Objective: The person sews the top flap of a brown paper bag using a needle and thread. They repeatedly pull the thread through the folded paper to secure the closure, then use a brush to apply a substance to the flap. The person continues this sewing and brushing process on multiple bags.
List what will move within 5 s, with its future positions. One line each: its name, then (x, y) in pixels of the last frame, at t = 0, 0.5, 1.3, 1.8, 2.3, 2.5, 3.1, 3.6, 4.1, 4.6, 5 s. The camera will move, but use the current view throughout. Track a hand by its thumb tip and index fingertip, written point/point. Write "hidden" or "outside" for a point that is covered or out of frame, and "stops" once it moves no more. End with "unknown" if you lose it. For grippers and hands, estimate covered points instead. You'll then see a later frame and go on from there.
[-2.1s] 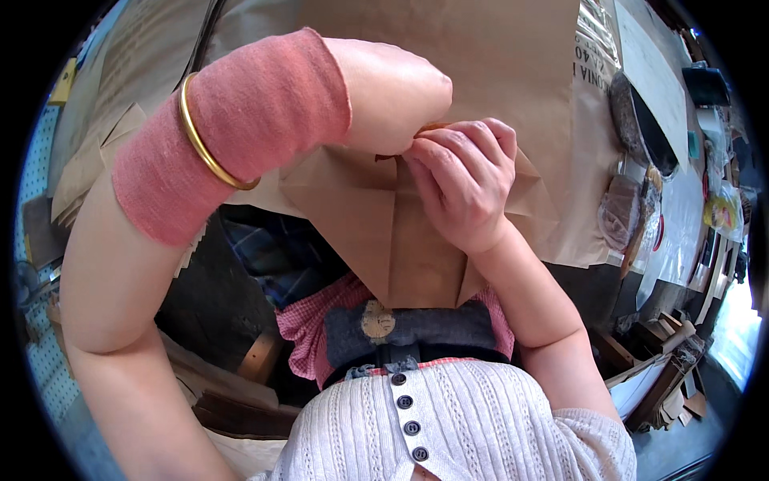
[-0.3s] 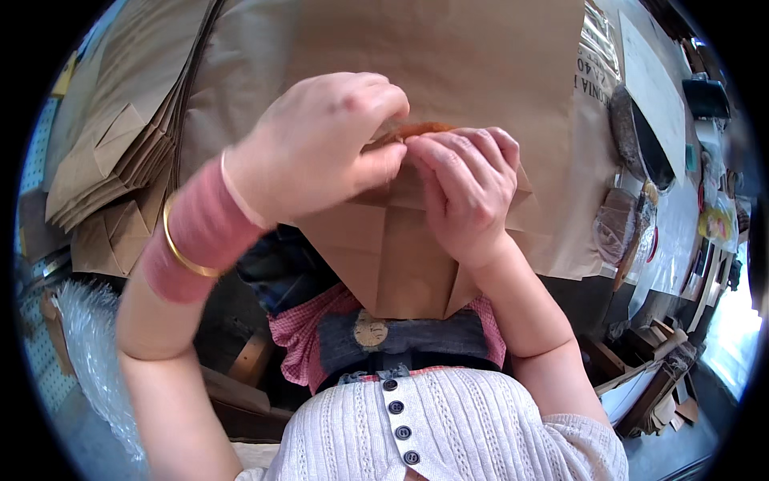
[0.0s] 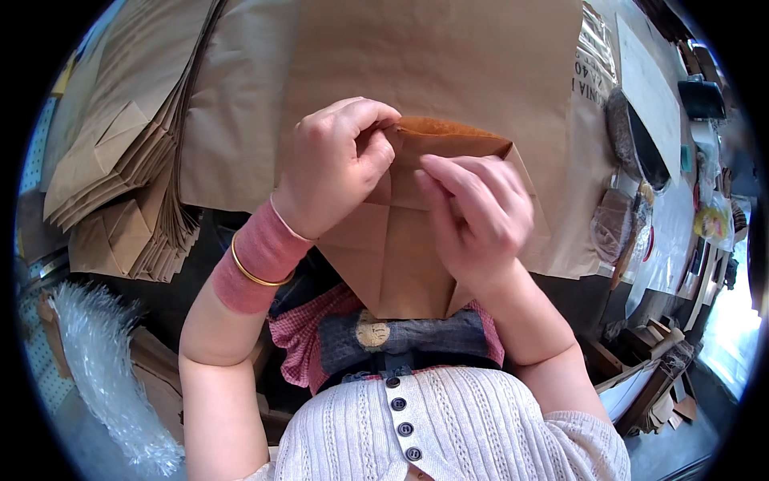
left hand: (376, 133)/(387, 120) (383, 139)/(393, 128) (384, 139)/(390, 136) (381, 141)/(390, 134) (377, 146)/(382, 137) (379, 148)/(382, 140) (386, 145)/(375, 142) (387, 137)/(374, 136) (386, 144)/(378, 140) (390, 143)/(383, 138) (391, 139)/(381, 135)
right hand: (430, 175)/(433, 154) (398, 155)/(404, 151) (420, 167)/(417, 140) (411, 161)/(410, 148) (403, 158)/(404, 148) (406, 170)/(405, 157) (408, 174)/(405, 160) (402, 165)/(402, 157) (400, 172)/(399, 165) (404, 170)/(403, 156) (404, 178)/(402, 165)

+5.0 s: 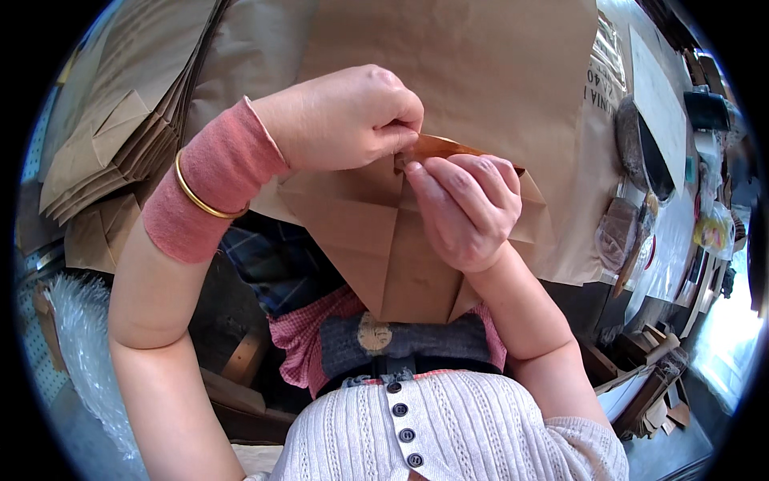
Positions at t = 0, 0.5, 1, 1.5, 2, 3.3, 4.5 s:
left hand: (406, 142)/(396, 137) (397, 141)/(392, 136) (399, 146)/(389, 140) (389, 144)/(380, 141) (392, 153)/(382, 152) (383, 140)/(391, 134) (393, 143)/(386, 138)
right hand: (419, 183)/(418, 170) (425, 169)/(427, 167) (424, 172)/(426, 164) (409, 168)/(416, 169) (409, 182)/(410, 173) (411, 157)/(411, 150) (410, 174)/(409, 166)

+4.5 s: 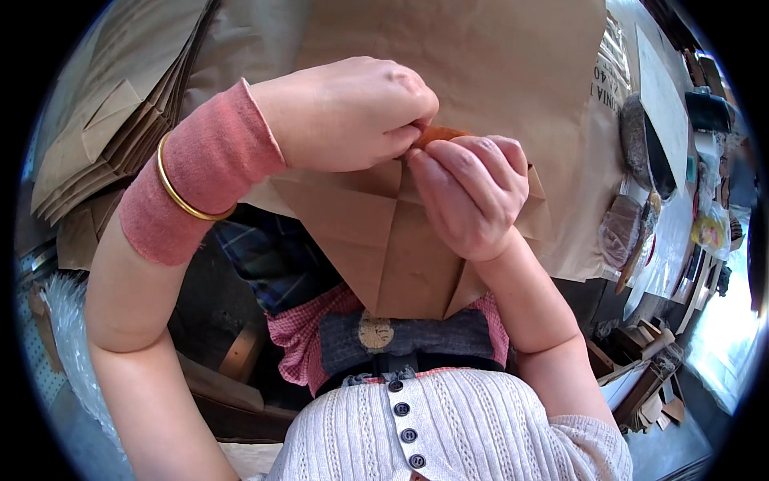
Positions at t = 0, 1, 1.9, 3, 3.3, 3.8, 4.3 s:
brown paper bag: (424, 162) (422, 161) (425, 160) (429, 161) (436, 158) (442, 159) (452, 160)
left hand: (402, 133)/(394, 127) (404, 138)/(400, 131) (405, 132)/(401, 128) (395, 139)/(395, 134) (394, 137)/(397, 134) (395, 134)/(398, 133) (384, 128)/(414, 135)
right hand: (420, 165)/(420, 157) (420, 172)/(419, 155) (422, 171)/(421, 155) (428, 166)/(422, 149) (419, 160)/(423, 148) (423, 174)/(423, 157) (434, 186)/(434, 162)

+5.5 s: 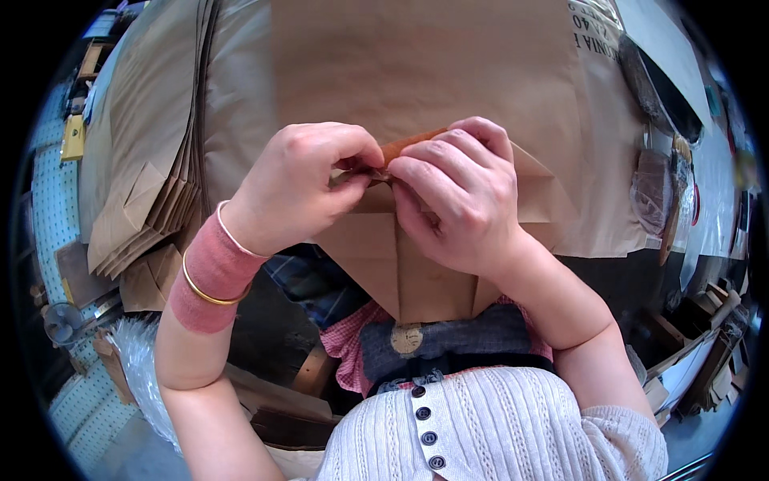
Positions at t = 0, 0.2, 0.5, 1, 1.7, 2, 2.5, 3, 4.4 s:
brown paper bag: (423, 166) (416, 164) (410, 161) (410, 170) (403, 175) (403, 170) (403, 173) (404, 172) (397, 171)
left hand: (359, 174)/(370, 161) (355, 175)/(365, 160) (358, 175)/(367, 165) (376, 166)/(372, 160) (382, 167)/(382, 167) (377, 163)/(377, 167) (380, 163)/(379, 167) (374, 168)/(372, 166) (387, 191)/(371, 198)
right hand: (407, 178)/(407, 175) (400, 185)/(398, 174) (407, 204)/(397, 188) (409, 203)/(399, 187) (406, 192)/(397, 186) (403, 195)/(395, 184) (406, 196)/(394, 188) (405, 198)/(397, 186) (422, 190)/(410, 162)

